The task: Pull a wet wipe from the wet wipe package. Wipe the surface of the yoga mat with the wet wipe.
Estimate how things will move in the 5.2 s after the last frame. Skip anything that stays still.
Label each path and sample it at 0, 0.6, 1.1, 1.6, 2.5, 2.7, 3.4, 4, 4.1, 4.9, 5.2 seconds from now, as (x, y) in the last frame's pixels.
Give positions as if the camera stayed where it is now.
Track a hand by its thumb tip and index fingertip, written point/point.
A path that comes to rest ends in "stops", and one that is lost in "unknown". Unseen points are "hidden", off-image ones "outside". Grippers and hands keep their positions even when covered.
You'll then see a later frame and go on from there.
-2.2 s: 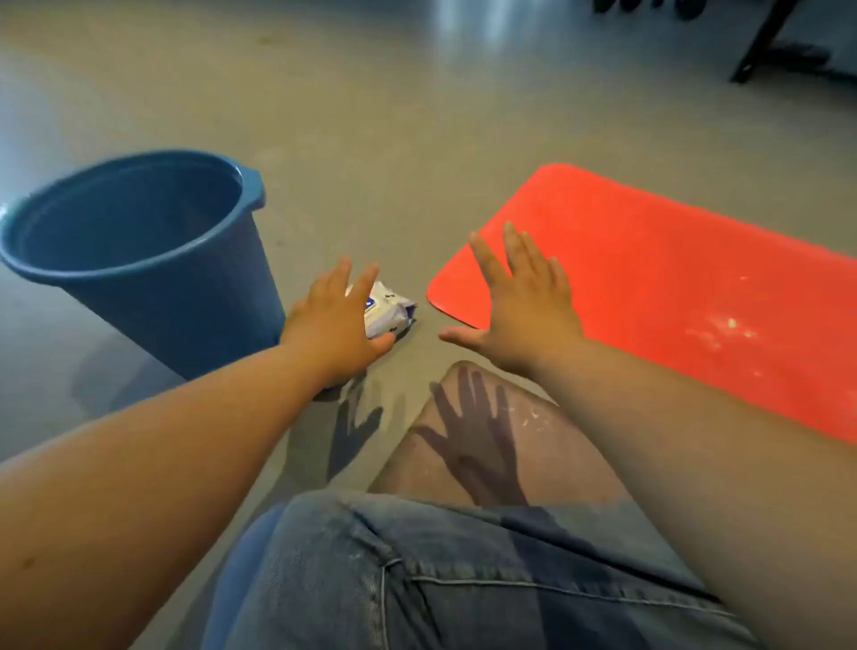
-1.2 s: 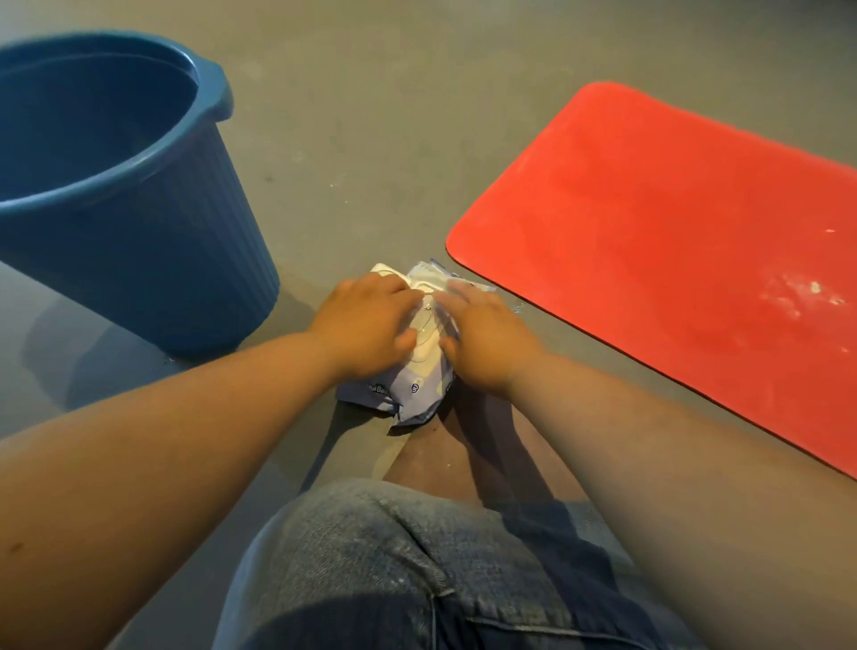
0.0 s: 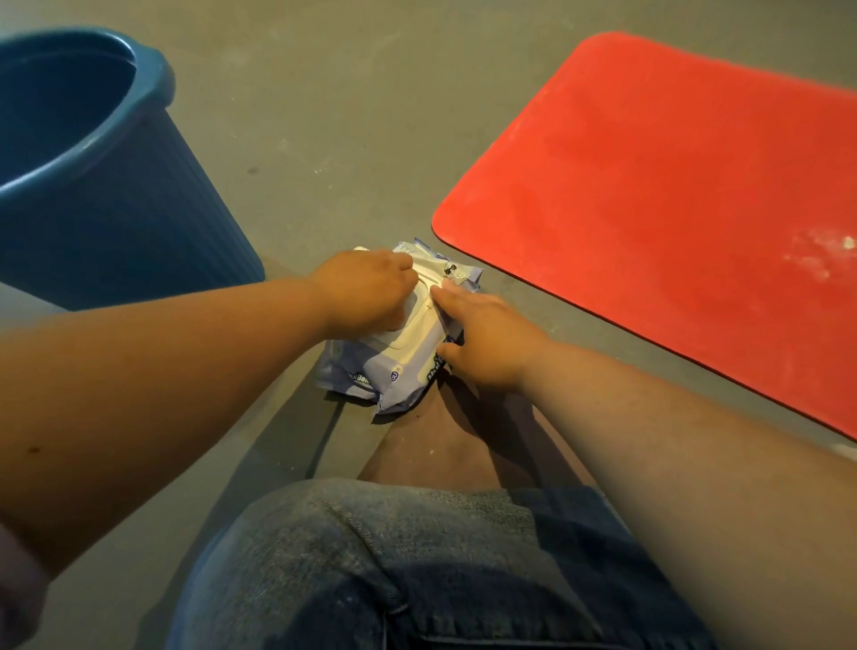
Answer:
white and lavender wet wipe package: (399, 331) (385, 341) (391, 331) (395, 328) (266, 308) stops
white wet wipe: hidden (408, 261) (467, 274) (468, 309) (493, 267) (495, 272) (497, 228) (524, 202) (484, 213) (437, 225) (435, 223)
left hand: (411, 292)/(397, 287) (414, 206)/(405, 204) (381, 297)/(389, 293) (405, 299)/(349, 244) (481, 248)/(471, 271) (492, 242)/(483, 231) (465, 173)/(459, 198) (432, 231)/(427, 222) (421, 224)/(414, 221) (384, 238)/(380, 212) (385, 236)/(382, 211)
right hand: (437, 340)/(429, 277) (420, 257)/(417, 271) (492, 256)/(474, 237) (487, 285)/(467, 274) (505, 281)/(507, 260) (498, 243)/(486, 252) (532, 227)/(515, 205) (528, 221)/(523, 211) (499, 233)/(481, 230) (446, 235)/(439, 235) (447, 229)/(436, 229)

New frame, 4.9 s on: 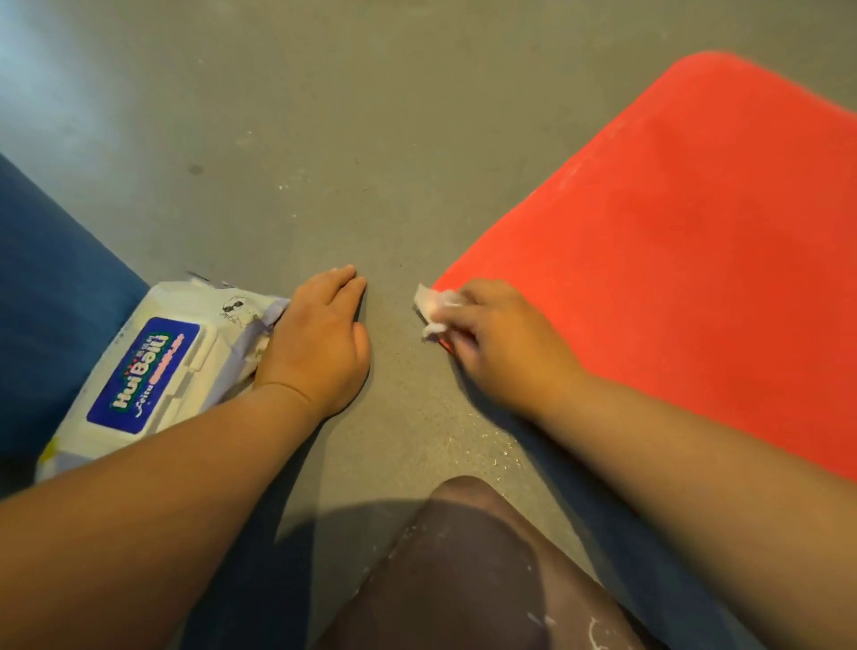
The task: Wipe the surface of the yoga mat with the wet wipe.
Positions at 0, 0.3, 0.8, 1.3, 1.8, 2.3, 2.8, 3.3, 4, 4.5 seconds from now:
white wet wipe: (434, 310) (431, 305) (436, 341) (462, 295) (542, 293) (559, 311) (550, 374) (553, 408) (657, 399) (618, 450)
left hand: (352, 313)/(355, 269) (355, 311)/(359, 269) (355, 313)/(360, 270) (355, 316)/(359, 274) (391, 375)/(391, 329) (418, 390)/(408, 348) (420, 387)/(408, 346) (426, 387)/(417, 354) (500, 408)/(507, 352) (499, 422)/(502, 364)
right hand: (444, 329)/(434, 323) (447, 319)/(431, 313) (451, 358)/(442, 361) (480, 301)/(463, 300) (563, 309)/(543, 293) (563, 328)/(552, 312) (577, 403)/(557, 388) (591, 446)/(561, 420) (662, 439)/(655, 410) (649, 489)/(630, 475)

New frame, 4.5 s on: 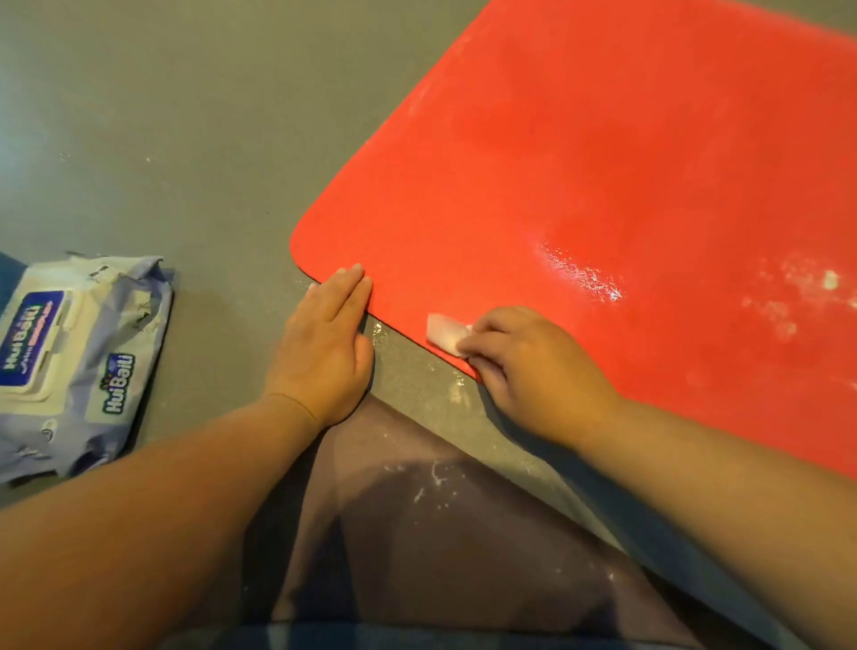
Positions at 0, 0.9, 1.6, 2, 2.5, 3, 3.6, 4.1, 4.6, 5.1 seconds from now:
white wet wipe: (449, 335) (454, 298) (446, 339) (497, 309) (490, 298) (471, 301) (519, 200) (507, 316) (455, 294) (378, 246)
left hand: (353, 332)/(359, 285) (352, 326)/(356, 283) (360, 333)/(374, 288) (429, 258)/(425, 219) (441, 250)/(433, 216) (431, 255)/(432, 217) (383, 262)/(386, 212) (484, 345)/(491, 312) (433, 297)/(437, 293) (373, 252)/(362, 251)
right hand: (473, 361)/(462, 354) (475, 313)/(467, 303) (464, 366)/(458, 361) (523, 330)/(510, 324) (510, 315)/(504, 316) (506, 315)/(487, 311) (539, 216)/(524, 204) (636, 331)/(608, 308) (613, 347)/(585, 322) (554, 314)/(525, 295)

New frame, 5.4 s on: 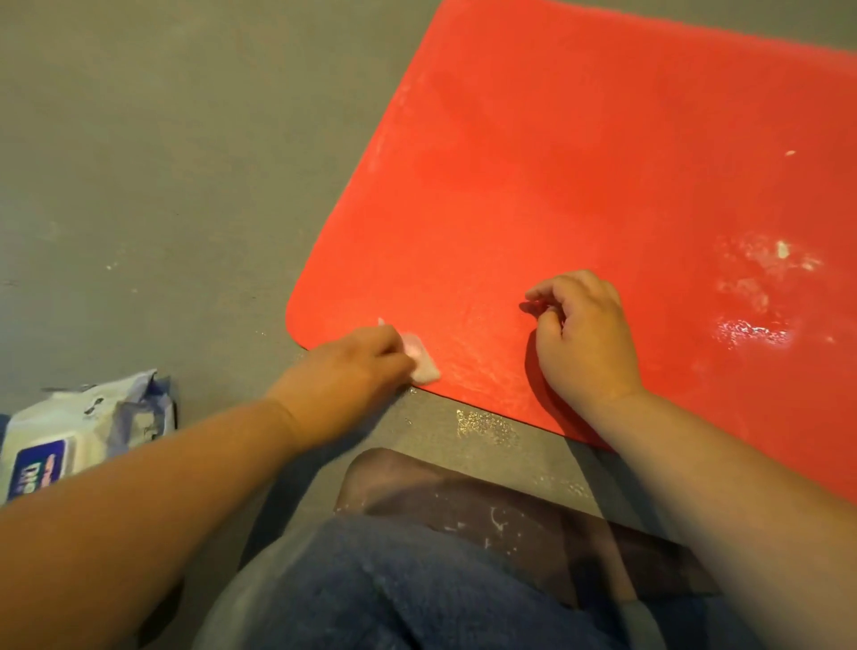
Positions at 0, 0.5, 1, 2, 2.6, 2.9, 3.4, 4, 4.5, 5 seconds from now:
white wet wipe: (418, 359) (395, 295) (392, 190) (363, 186) (396, 115) (405, 112) (412, 79) (410, 110) (438, 150) (455, 180)
left hand: (400, 387)/(393, 382) (332, 285)/(343, 238) (343, 254)/(343, 238) (344, 213)/(349, 223) (352, 214)/(360, 191) (377, 195)/(374, 191) (379, 194)/(377, 170) stops
right hand: (558, 314)/(527, 305) (408, 292)/(406, 272) (399, 200)/(394, 198) (372, 185)/(370, 191) (406, 119)/(399, 119) (415, 109)/(413, 111) (427, 75)/(419, 78) (412, 103)/(418, 120) (452, 159)/(443, 166) (462, 183)/(456, 185)

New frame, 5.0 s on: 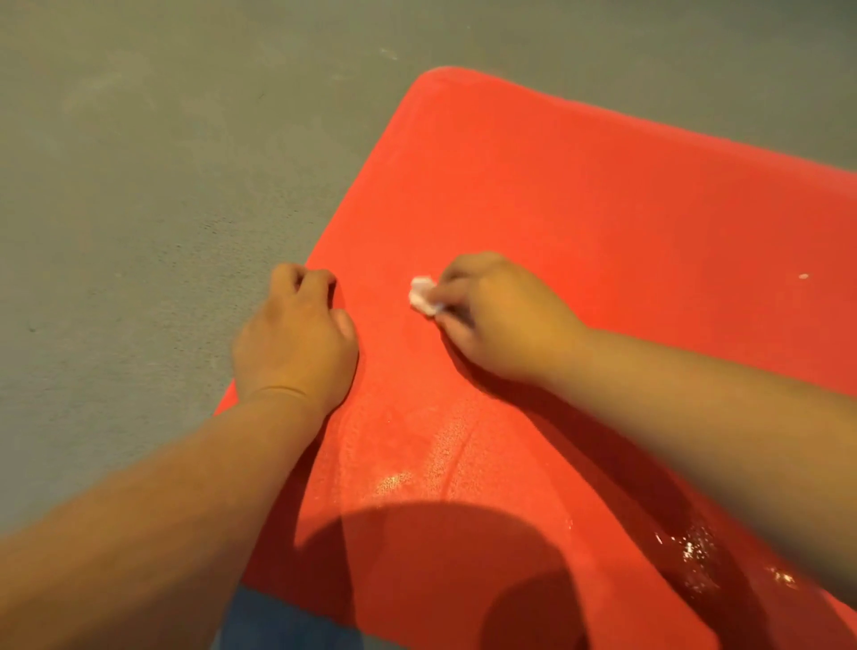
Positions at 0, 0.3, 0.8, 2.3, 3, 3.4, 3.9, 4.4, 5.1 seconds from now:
white wet wipe: (424, 296) (510, 205) (492, 239) (405, 558) (436, 577) (484, 587) (384, 542) (263, 510) outside
left hand: (327, 303)/(325, 280) (324, 301)/(322, 278) (325, 299)/(323, 279) (333, 531)/(341, 385) (401, 588)/(396, 585) (454, 619)/(457, 587) (384, 554)/(378, 539) (261, 506)/(244, 514) outside
right hand: (434, 303)/(426, 300) (533, 214)/(524, 208) (514, 252)/(502, 244) (439, 576)/(417, 554) (580, 548)/(541, 538) (589, 548)/(553, 546) (584, 556)/(549, 558) (578, 558)/(543, 556) (577, 565)/(541, 564)

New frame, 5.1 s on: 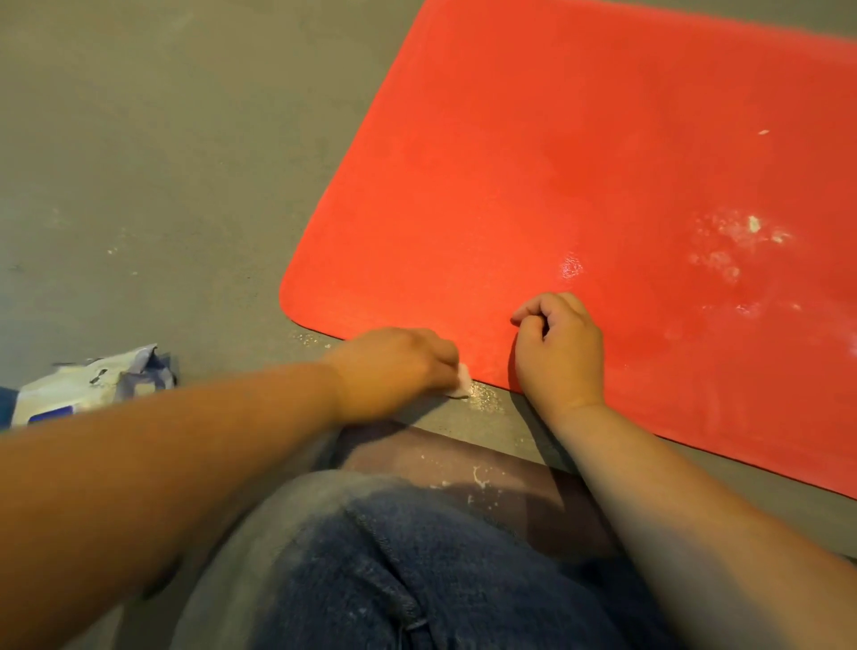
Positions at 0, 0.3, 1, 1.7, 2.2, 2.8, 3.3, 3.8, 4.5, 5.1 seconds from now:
white wet wipe: (459, 382) (393, 290) (367, 247) (496, 185) (491, 182) (476, 193) (466, 222) (449, 366) (497, 169) (383, 163)
left hand: (451, 392)/(450, 389) (389, 298)/(388, 298) (351, 259)/(363, 246) (373, 235)/(375, 231) (380, 236)/(386, 211) (381, 232)/(382, 207) (381, 236)/(383, 208) (378, 232)/(382, 203) (385, 194)/(380, 187) (373, 199)/(367, 170)
right hand: (540, 321)/(516, 323) (533, 321)/(512, 323) (529, 323)/(512, 316) (511, 184)/(505, 185) (505, 181)/(494, 180) (494, 199)/(482, 199) (490, 229)/(480, 233) (466, 378)/(456, 384) (506, 164)/(505, 164) (389, 168)/(383, 172)

